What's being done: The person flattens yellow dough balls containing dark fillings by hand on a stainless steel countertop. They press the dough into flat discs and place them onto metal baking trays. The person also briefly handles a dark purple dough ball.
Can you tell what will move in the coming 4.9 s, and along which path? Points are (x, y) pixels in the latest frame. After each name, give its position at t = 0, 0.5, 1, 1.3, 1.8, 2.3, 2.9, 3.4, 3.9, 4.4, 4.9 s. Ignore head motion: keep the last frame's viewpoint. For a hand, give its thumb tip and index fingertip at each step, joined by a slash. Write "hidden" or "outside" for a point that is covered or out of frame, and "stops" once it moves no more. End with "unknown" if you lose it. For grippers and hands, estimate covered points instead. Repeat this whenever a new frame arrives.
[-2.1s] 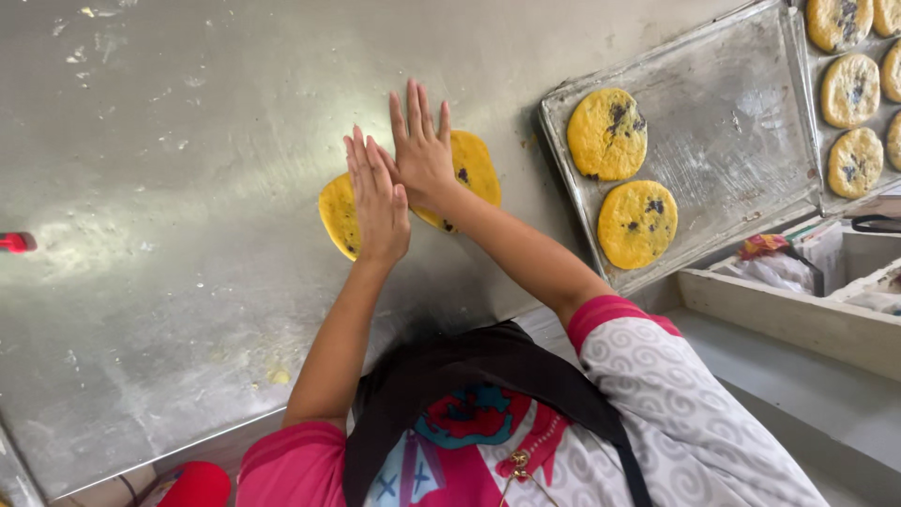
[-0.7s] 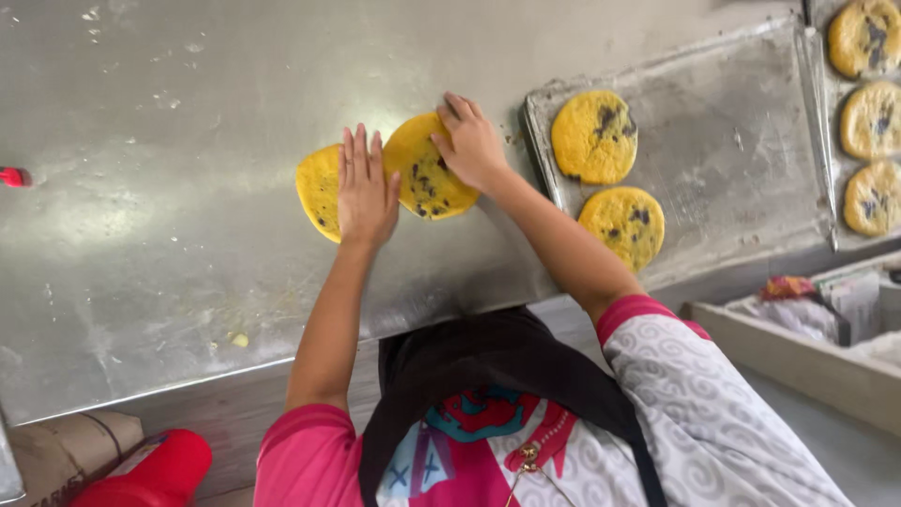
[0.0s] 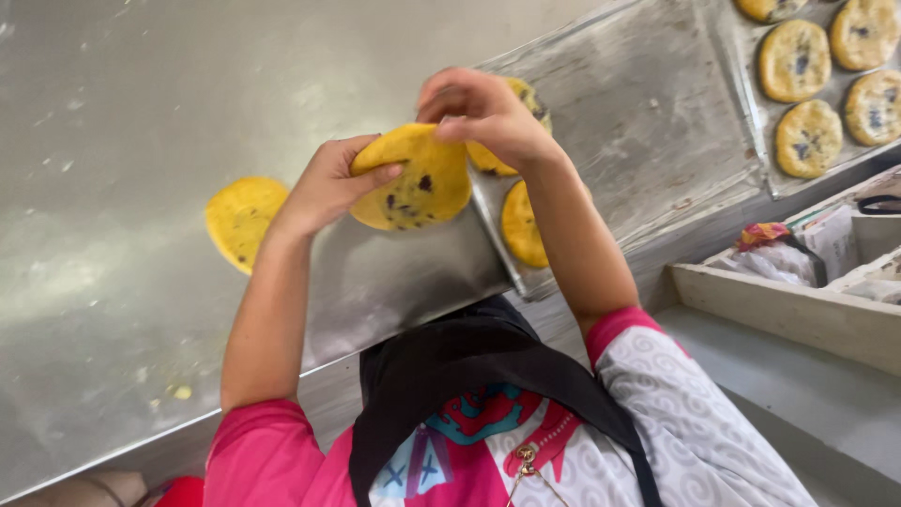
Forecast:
yellow dough disc with dark filling: (411, 177) (537, 94) (533, 60) (522, 63) (525, 91) (545, 97) stops
yellow dough disc with dark filling: (252, 224) (252, 224) (252, 224) (252, 224) (252, 224) (252, 224) (261, 198) (259, 219) (276, 187) (281, 170) (267, 176)
left hand: (395, 165)/(403, 143) (506, 131)/(497, 94) (516, 74)/(489, 33) (523, 85)/(488, 42) (527, 102)/(512, 56) (288, 164)/(257, 128) (266, 172)/(244, 142) (313, 187)/(271, 150) (219, 199)/(172, 162) (222, 194)/(176, 160) (231, 195)/(184, 160)
right hand: (436, 145)/(420, 116) (552, 79)/(541, 68) (530, 50)/(532, 7) (515, 69)/(516, 20) (514, 121)/(520, 72) (595, 75)/(572, 60) (282, 153)/(297, 107) (286, 146)/(293, 95) (251, 150)/(256, 93) (230, 174)/(224, 113) (261, 203)/(263, 141)

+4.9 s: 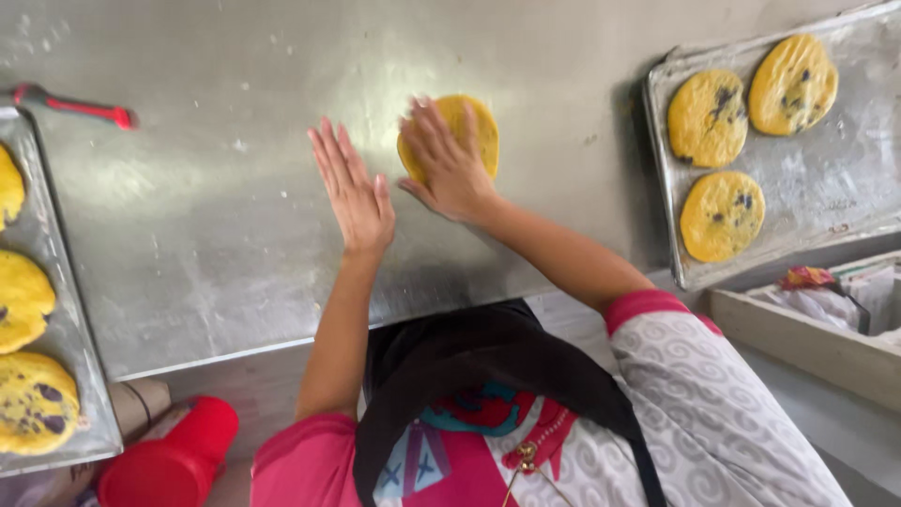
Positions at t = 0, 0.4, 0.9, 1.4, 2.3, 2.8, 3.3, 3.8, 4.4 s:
yellow dough disc with dark filling: (449, 146) (454, 144) (460, 144) (471, 169) (464, 176) (748, 154) (815, 131) (810, 115) (811, 123)
left hand: (379, 160)/(337, 116) (417, 163)/(379, 113) (442, 166)/(410, 119) (409, 141)/(379, 96) (443, 154)/(436, 106) (659, 170)/(657, 155) (737, 167)/(737, 124) (796, 164)/(783, 94) (783, 177)/(784, 106)
right hand: (396, 171)/(409, 104) (436, 139)/(455, 79) (451, 114)/(479, 55) (409, 148)/(420, 92) (476, 149)/(475, 128) (784, 175)/(752, 139) (816, 138)/(824, 113) (761, 135)/(791, 89) (787, 137)/(810, 90)

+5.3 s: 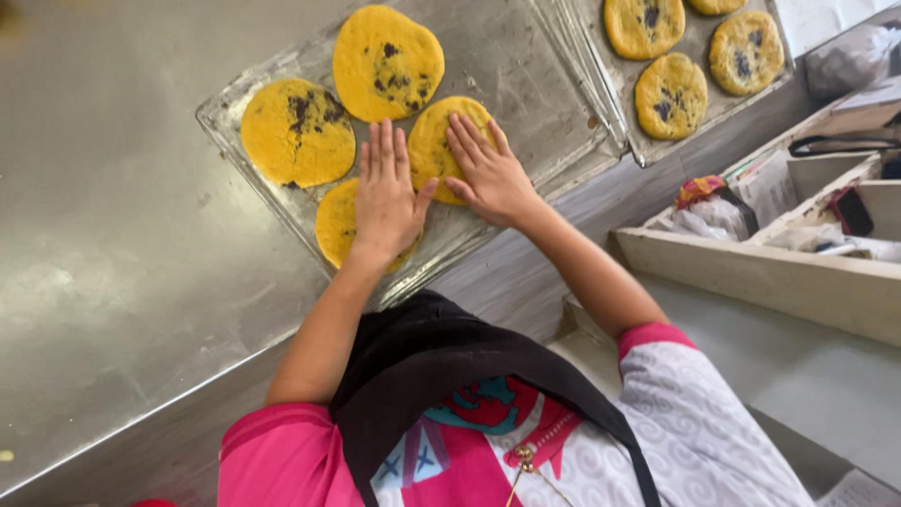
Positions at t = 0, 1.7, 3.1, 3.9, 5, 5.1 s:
yellow dough disc with dark filling: (453, 149) (257, 323) stops
yellow dough piece with dark filling: hidden hidden outside (53, 365) (199, 325) (223, 341)
yellow dough piece with dark filling: hidden hidden outside (175, 298) (287, 271) (304, 291)
left hand: (438, 178)/(396, 128) (339, 68)/(326, 24) outside (63, 390)/(58, 350) (212, 264)/(164, 240) (216, 263)/(166, 238)
right hand: (443, 189)/(449, 135) outside outside (206, 317)/(148, 308) (216, 250)/(205, 200) (225, 259)/(211, 210)

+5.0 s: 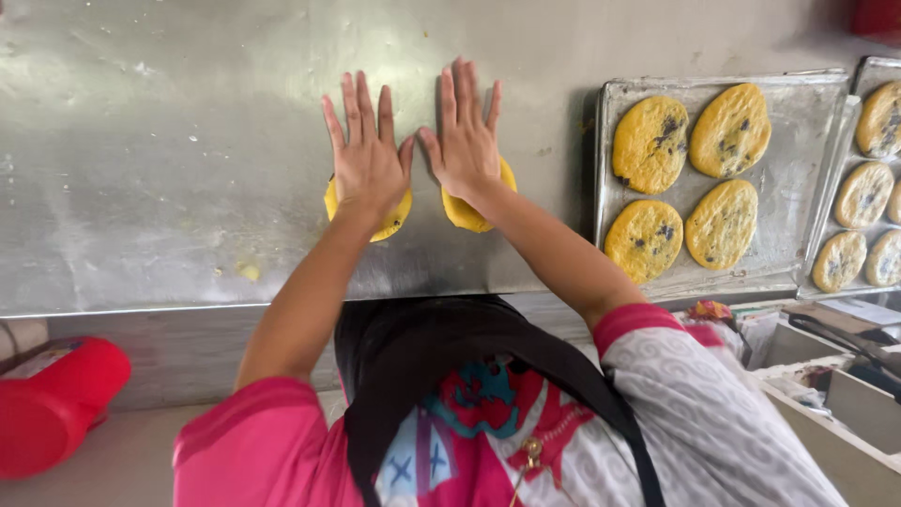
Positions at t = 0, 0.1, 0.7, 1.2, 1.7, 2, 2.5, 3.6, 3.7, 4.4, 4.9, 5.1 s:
yellow dough piece with dark filling: (367, 201) (377, 230) (362, 177) (364, 146) (373, 190) (370, 179) (374, 138) (348, 192) (350, 194) (357, 154) (372, 162) (377, 196)
yellow dough piece with dark filling: (479, 193) (482, 221) (473, 169) (478, 139) (477, 185) (476, 176) (483, 136) (468, 185) (468, 191) (477, 149) (482, 157) (483, 188)
left hand: (420, 145)/(389, 95) (420, 147)/(390, 94) (419, 150)/(378, 104) (422, 124)/(371, 67) (406, 158)/(360, 104) (394, 151)/(352, 95) (377, 75)/(325, 23) (408, 136)/(361, 94) (407, 144)/(363, 101) (418, 170)/(382, 118) (397, 138)/(358, 91) (390, 124)/(347, 77)
right hand: (422, 135)/(451, 78) (422, 148)/(447, 91) (422, 143)/(441, 86) (426, 123)/(446, 61) (437, 174)/(453, 110) (446, 171)/(458, 106) (464, 93)/(482, 31) (407, 147)/(420, 98) (407, 140)/(419, 90) (433, 177)/(443, 125) (440, 136)/(461, 81) (427, 146)/(450, 95)

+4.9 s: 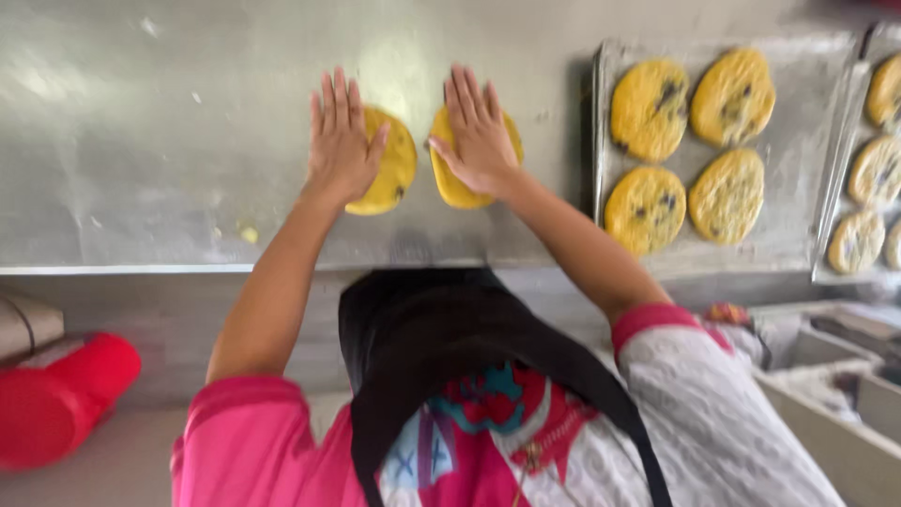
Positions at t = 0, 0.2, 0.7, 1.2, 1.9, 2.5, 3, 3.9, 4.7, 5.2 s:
yellow dough piece with dark filling: (366, 161) (371, 194) (363, 184) (360, 147) (346, 192) (352, 148) (345, 116) (367, 152) (447, 194) (447, 194)
yellow dough piece with dark filling: (474, 154) (476, 185) (475, 182) (475, 144) (450, 186) (451, 144) (451, 121) (473, 143) (592, 205) (809, 161)
left hand: (390, 137)/(352, 91) (383, 123)/(341, 78) (418, 128)/(387, 79) (421, 150)/(383, 105) (360, 176)/(316, 135) (369, 93)/(333, 41) (402, 81)/(365, 39) (423, 153)/(408, 112) (488, 177)/(477, 137) (709, 158)/(699, 140)
right hand: (433, 134)/(452, 79) (420, 144)/(442, 93) (422, 132)/(435, 83) (421, 151)/(433, 99) (450, 170)/(473, 123) (418, 92)/(441, 40) (403, 67)/(423, 18) (506, 139)/(526, 103) (565, 190)/(575, 169) (771, 135)/(747, 120)

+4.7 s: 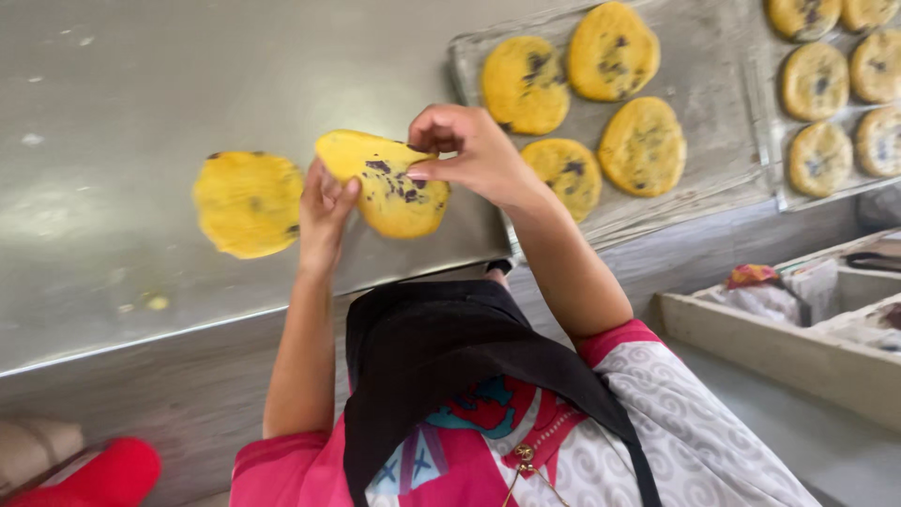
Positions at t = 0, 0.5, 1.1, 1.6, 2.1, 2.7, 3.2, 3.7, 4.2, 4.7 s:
yellow dough piece with dark filling: (251, 204) (251, 204) (251, 204) (251, 204) (251, 204) (255, 198) (419, 158) (649, 69) (645, 59) (624, 90)
yellow dough piece with dark filling: (389, 180) (632, 89) (624, 4) (610, 13) (651, 30) stops
left hand: (355, 182)/(336, 146) (568, 112)/(559, 97) (556, 67)/(512, 31) (594, 30)/outside (318, 168)/(288, 142) (277, 190)/(253, 169) (376, 198)/(370, 148) (574, 118)/(564, 99) (564, 135)/(557, 101) (578, 134)/(551, 86)
right hand: (416, 175)/(420, 153) (621, 76)/(600, 68) (621, 3)/outside (587, 24)/outside (495, 128)/(494, 89) (307, 186)/(306, 158) (463, 157)/(450, 118) (628, 94)/(628, 59) (606, 62)/(606, 31) (570, 111)/(576, 65)

